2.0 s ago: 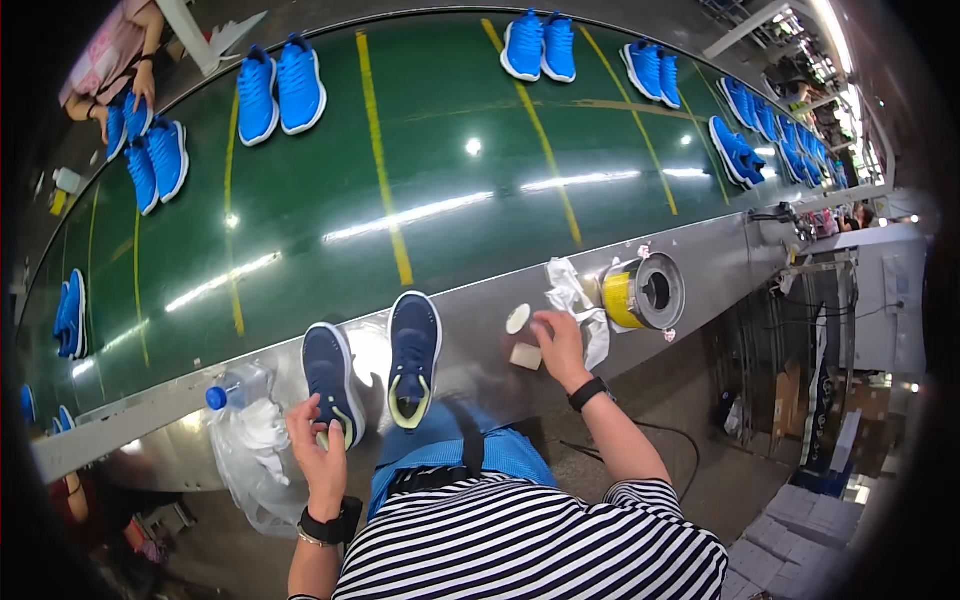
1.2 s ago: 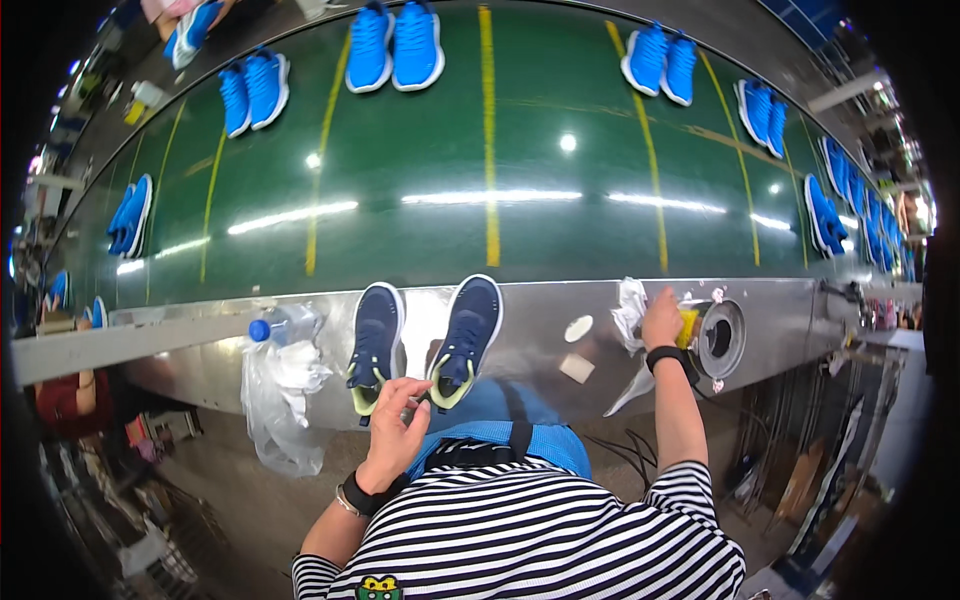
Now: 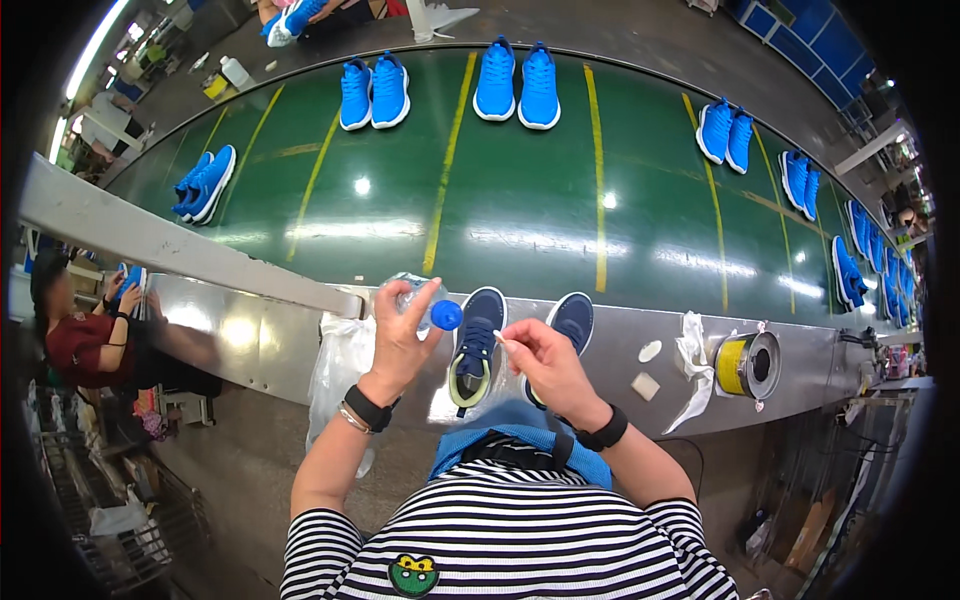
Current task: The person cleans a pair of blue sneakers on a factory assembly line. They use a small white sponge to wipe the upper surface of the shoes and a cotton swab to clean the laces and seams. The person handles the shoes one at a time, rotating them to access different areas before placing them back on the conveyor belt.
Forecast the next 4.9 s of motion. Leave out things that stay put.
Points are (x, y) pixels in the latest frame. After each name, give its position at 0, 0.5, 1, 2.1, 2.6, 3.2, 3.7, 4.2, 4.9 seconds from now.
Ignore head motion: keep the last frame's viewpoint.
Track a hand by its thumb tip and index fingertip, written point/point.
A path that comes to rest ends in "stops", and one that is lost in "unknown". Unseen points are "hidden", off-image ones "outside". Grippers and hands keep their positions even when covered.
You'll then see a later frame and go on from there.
clear plastic bottle with blue cap: (417, 298) (405, 289) (390, 271) (410, 313) stops
cotton swab: (506, 342) (480, 333) (473, 322) (585, 332) (582, 331) (584, 332) (585, 324) stops
left hand: (435, 326)/(436, 281) (422, 318)/(456, 290) (409, 305)/(459, 284) (482, 401)/(480, 360) (559, 410)/(577, 378) unknown
right hand: (507, 345)/(501, 339) (481, 335)/(477, 332) (474, 324)/(470, 323) (580, 329)/(581, 324) (577, 329)/(578, 323) (580, 330)/(580, 324) (580, 322)/(582, 317) stops

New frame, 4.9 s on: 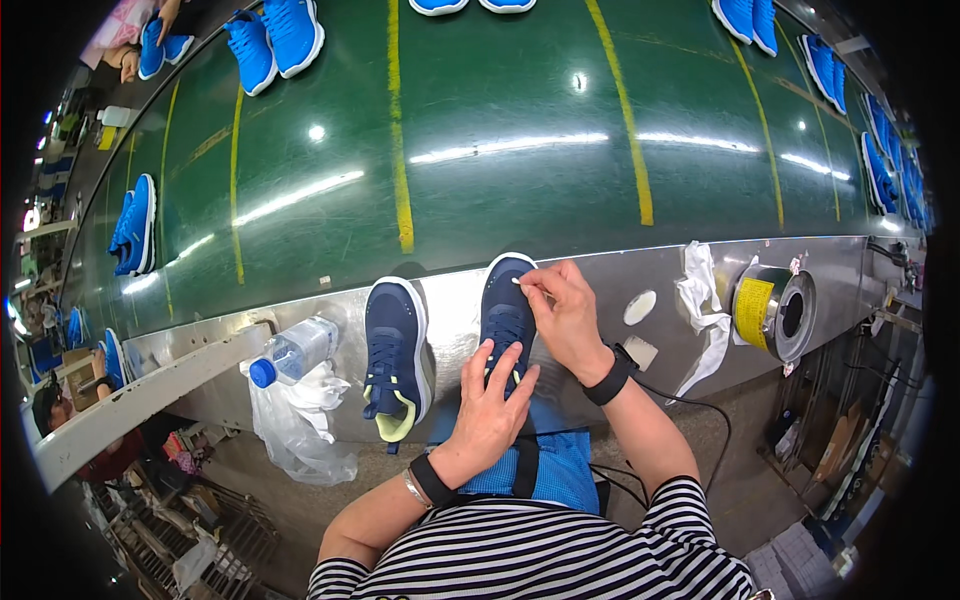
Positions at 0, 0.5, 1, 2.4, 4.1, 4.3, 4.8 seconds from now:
clear plastic bottle with blue cap: (297, 349) (297, 349) (297, 349) (225, 338) (295, 353) stops
cotton swab: (533, 288) (535, 285) (581, 269) (351, 347) (531, 300) stops
right hand: (528, 286)/(526, 279) (531, 282)/(531, 278) (580, 267)/(575, 271) (355, 350)/(354, 346) (529, 299)/(530, 295) stops

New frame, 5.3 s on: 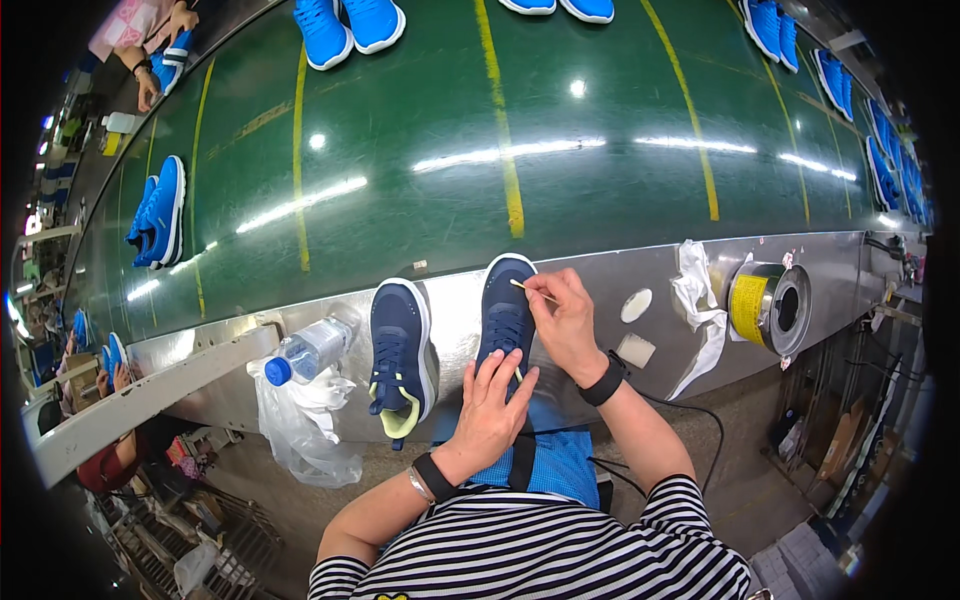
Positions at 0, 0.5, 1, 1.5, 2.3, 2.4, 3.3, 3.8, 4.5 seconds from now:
cotton swab: (533, 291) (542, 300) (550, 308) (535, 299) (538, 302) (538, 301) (550, 296) (531, 290) (525, 288)
right hand: (532, 291)/(529, 285) (541, 298)/(538, 294) (550, 306)/(549, 302) (535, 301)/(534, 294) (532, 301)/(533, 296) (531, 301)/(534, 295) (540, 295)/(539, 287) (533, 291)/(526, 284) (533, 289)/(521, 284)

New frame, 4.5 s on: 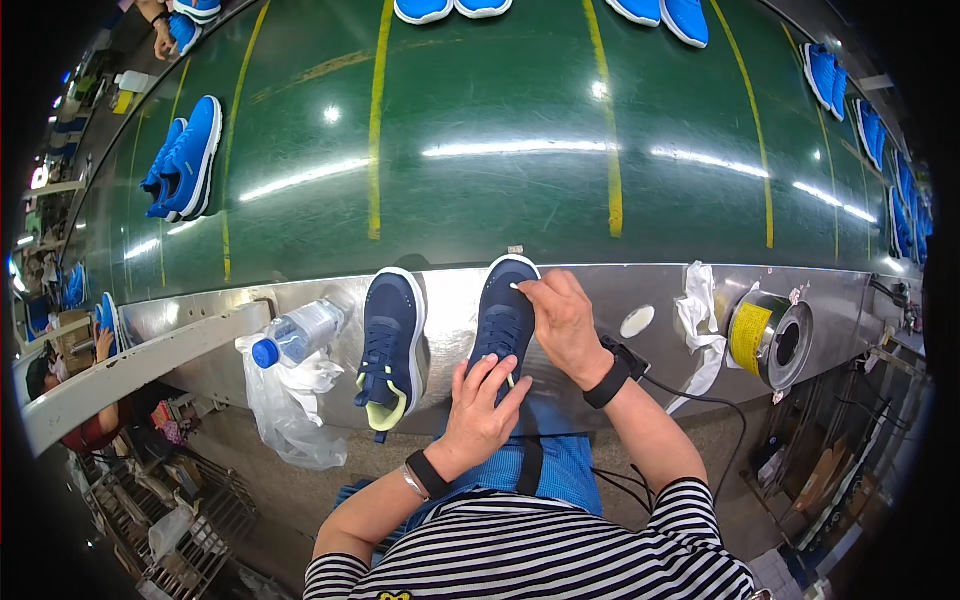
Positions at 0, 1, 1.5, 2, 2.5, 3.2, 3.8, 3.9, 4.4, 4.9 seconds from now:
cotton swab: (526, 291) (527, 291) (537, 291) (537, 299) (529, 301) (526, 296) (527, 293) (528, 293) (550, 285) (560, 302)
right hand: (535, 293)/(524, 287) (535, 290)/(527, 286) (542, 292)/(536, 288) (540, 301)/(537, 295) (536, 303)/(529, 297) (530, 296)/(530, 293) (531, 294)/(530, 291) (531, 295)/(529, 291) (551, 290)/(548, 285) (567, 291)/(573, 287)

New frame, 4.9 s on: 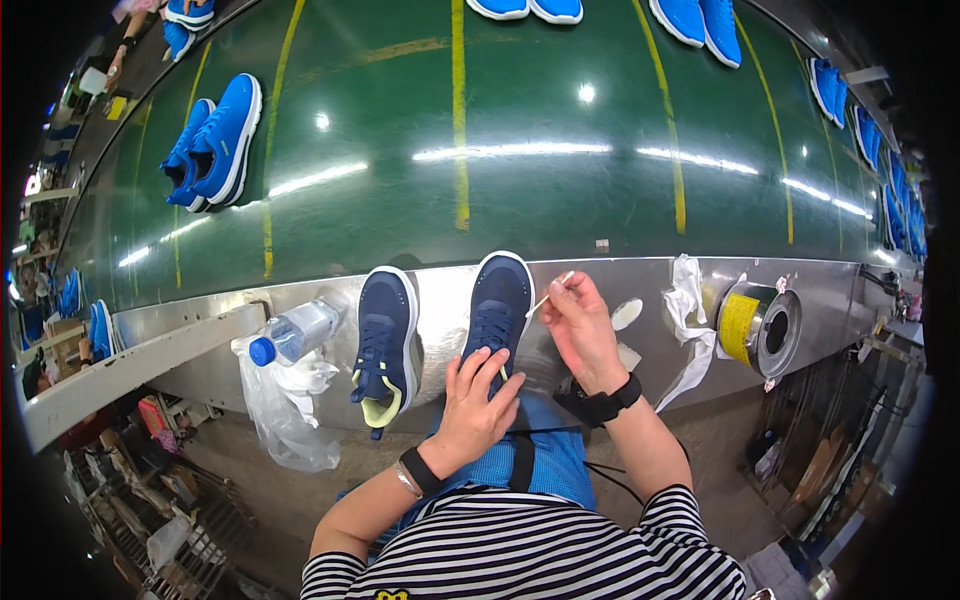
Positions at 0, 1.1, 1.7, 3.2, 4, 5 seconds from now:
clear plastic bottle with blue cap: (298, 330) (280, 316) (263, 312) (290, 322) stops
cotton swab: (547, 295) (351, 343) (357, 342) (518, 292) stops
left hand: (507, 402)/(519, 378) (319, 335)/(302, 305) (295, 332)/(310, 312) (347, 399)/(307, 367) (503, 384)/(517, 360) (503, 384)/(515, 365)
right hand: (554, 284)/(560, 281) (357, 347)/(355, 342) (359, 345)/(362, 344) (523, 297)/(520, 290) stops

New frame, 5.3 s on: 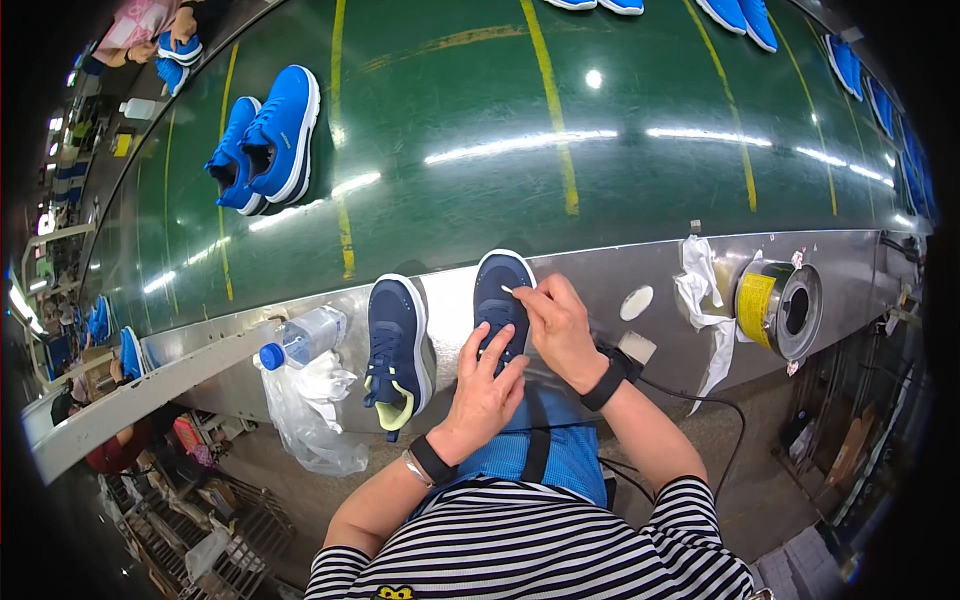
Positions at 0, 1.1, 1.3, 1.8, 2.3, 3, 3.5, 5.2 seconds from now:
right hand: (530, 304)/(521, 293) (522, 303)/(511, 287) (521, 301)/(510, 285) (523, 303)/(510, 285) (525, 299)/(512, 280) (534, 289)/(523, 274) (527, 310)/(516, 293) (524, 308)/(512, 289)

